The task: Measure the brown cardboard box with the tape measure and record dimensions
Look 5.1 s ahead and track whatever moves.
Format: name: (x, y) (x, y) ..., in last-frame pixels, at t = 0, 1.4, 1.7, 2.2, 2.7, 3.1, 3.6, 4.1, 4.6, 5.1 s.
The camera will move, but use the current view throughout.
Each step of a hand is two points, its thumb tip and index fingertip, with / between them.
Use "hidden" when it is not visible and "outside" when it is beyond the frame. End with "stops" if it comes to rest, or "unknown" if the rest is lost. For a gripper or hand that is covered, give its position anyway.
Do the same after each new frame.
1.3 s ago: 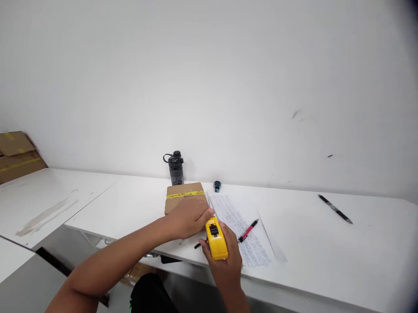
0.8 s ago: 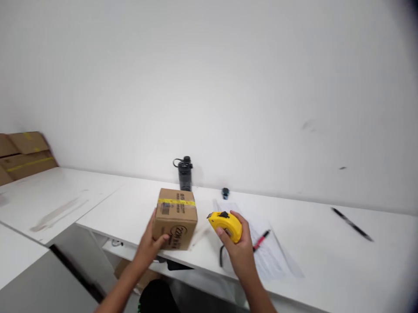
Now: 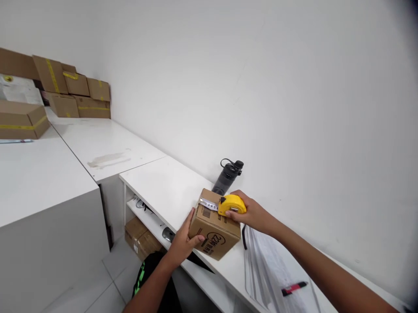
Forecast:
brown cardboard box with yellow tape: (214, 226) (220, 200) stops
yellow tape measure: (232, 205) (277, 292) outside (301, 254) (288, 252) (288, 250) (288, 251) (282, 240) (277, 233) (278, 235)
red and black pen: (295, 288) (295, 288) (295, 288) (301, 266) outside outside outside outside outside outside
left hand: (203, 236)/(193, 209) (207, 222)/(191, 201) outside/(284, 303) (310, 263)/(296, 248) (295, 260)/(278, 250) (295, 259)/(276, 247) (297, 261)/(277, 248) (291, 250)/(272, 240) (285, 242)/(268, 236) (287, 244)/(269, 237)
right hand: (227, 212)/(228, 201) (280, 293)/(271, 276) outside (318, 276)/(312, 270) outside (337, 311)/outside (334, 310)/outside (342, 303)/(332, 300) (310, 293)/outside (305, 293)/outside

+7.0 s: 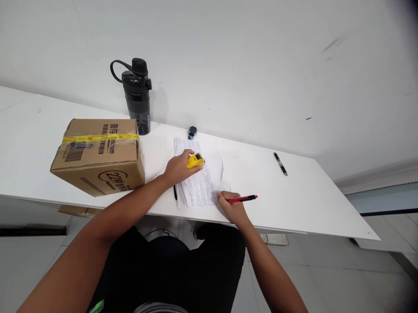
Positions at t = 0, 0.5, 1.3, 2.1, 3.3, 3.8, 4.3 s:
yellow tape measure: (195, 162) (195, 162) (184, 151) (185, 152) (190, 159) stops
red and black pen: (239, 200) (238, 199) (239, 206) (240, 193) (210, 169) (198, 163) hidden
stack of handwritten paper sheets: (199, 179) (199, 179) (199, 179) (199, 179) (194, 213) (203, 207) (200, 202)
left hand: (201, 168)/(193, 156) (199, 163)/(193, 152) (185, 147)/(179, 135) (185, 150)/(181, 140) (194, 159)/(196, 148) (190, 156)/(191, 145) (193, 162)/(192, 150)
right hand: (217, 193)/(229, 205) (217, 193)/(228, 206) (226, 188)/(214, 184) (233, 181)/(229, 181) (207, 158)/(207, 157) (209, 158)/(205, 152) (200, 164)/(196, 158)

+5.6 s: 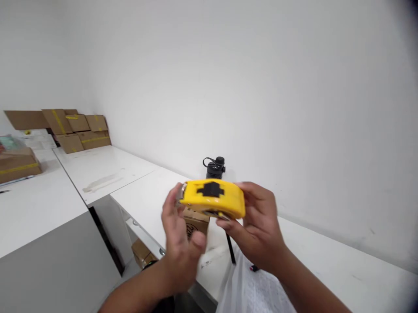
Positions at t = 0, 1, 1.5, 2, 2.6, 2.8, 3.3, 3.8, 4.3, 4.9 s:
yellow tape measure: (213, 198) (232, 203) (224, 202) (192, 219) (181, 226) (178, 227) (175, 233) (162, 266) (161, 270) (167, 262)
left hand: (198, 233)/(177, 194) (177, 196)/(167, 199) (182, 196)/(174, 202) (190, 167)/(188, 173) (204, 187)/(196, 193) (205, 188)/(196, 193) (204, 187)/(197, 192) (204, 187)/(196, 192) stops
right hand: (225, 225)/(234, 192) (243, 207)/(233, 192) (232, 209)/(224, 196) (191, 227)/(189, 202) (172, 243)/(181, 207) (174, 244)/(180, 211) (172, 255)/(178, 221) (153, 304)/(165, 247) (153, 310)/(161, 246) (168, 294)/(169, 248)

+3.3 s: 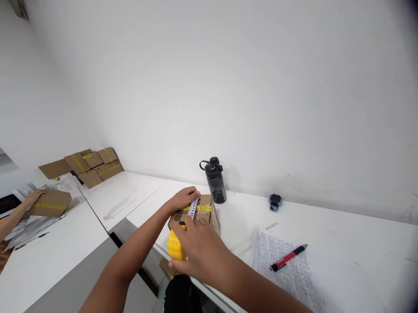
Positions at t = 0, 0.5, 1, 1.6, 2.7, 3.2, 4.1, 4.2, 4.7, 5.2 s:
brown cardboard box with yellow tape: (198, 216) (198, 216) (198, 216) (198, 216) (198, 216) (198, 216) (198, 216) (198, 234) (195, 234) (203, 234)
yellow tape measure: (176, 244) (165, 278) (165, 282) (171, 274) (222, 176) (221, 177) (239, 177) (239, 177) (209, 190) (202, 210)
left hand: (201, 193)/(196, 199) (200, 192)/(196, 199) (201, 191)/(197, 199) (198, 189)/(197, 197) (223, 130)/(217, 135) (220, 132)/(214, 138) unknown
right hand: (170, 266)/(173, 232) outside/(163, 259) outside/(161, 259) (172, 305)/(167, 260) (218, 188)/(228, 161) (217, 192)/(226, 165) (228, 183)/(247, 162) (229, 183)/(247, 164) (211, 198)/(209, 177) (208, 218)/(198, 198)

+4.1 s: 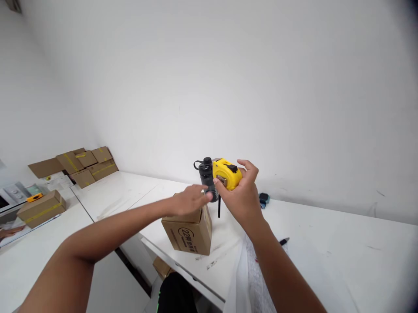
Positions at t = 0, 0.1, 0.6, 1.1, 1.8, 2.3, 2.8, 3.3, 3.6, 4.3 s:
brown cardboard box with yellow tape: (187, 229) (188, 225) (192, 231) (200, 214) stops
yellow tape measure: (227, 175) (227, 175) (200, 187) (194, 205) (228, 214) (223, 213) (233, 215) (246, 269) (282, 263) (279, 244)
red and black pen: (282, 243) (282, 243) (282, 243) (282, 243) (282, 243) (282, 243) (282, 243) (282, 243) (282, 243) (331, 219)
right hand: (217, 180)/(235, 161) (218, 180)/(234, 163) (201, 194)/(201, 175) (198, 212)/(189, 194) (228, 218)/(217, 205) (230, 221)/(219, 206) (238, 222)/(226, 203) (252, 283)/(254, 255) outside/(325, 271) (327, 219)/(331, 219)

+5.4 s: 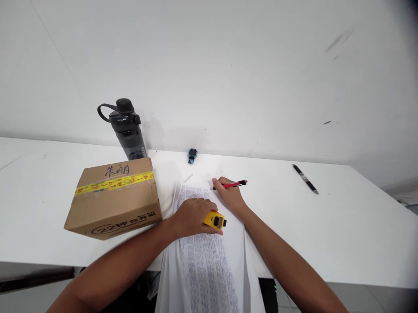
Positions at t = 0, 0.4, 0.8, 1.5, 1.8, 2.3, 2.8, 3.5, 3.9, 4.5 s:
yellow tape measure: (214, 221) (215, 221) (215, 222) (216, 229) (215, 228) (216, 228) (216, 227) (127, 259) (140, 235) (177, 169)
red and black pen: (231, 185) (231, 185) (231, 186) (231, 187) (232, 186) (233, 186) (229, 192) (242, 213) (264, 249) (264, 249)
right hand: (213, 179)/(219, 191) (213, 180)/(220, 191) (214, 180)/(220, 191) (215, 180)/(224, 191) (215, 180)/(224, 190) (216, 180)/(227, 191) (219, 180)/(217, 177) (143, 292)/(124, 231) (165, 231)/(145, 215) (185, 178)/(177, 162)

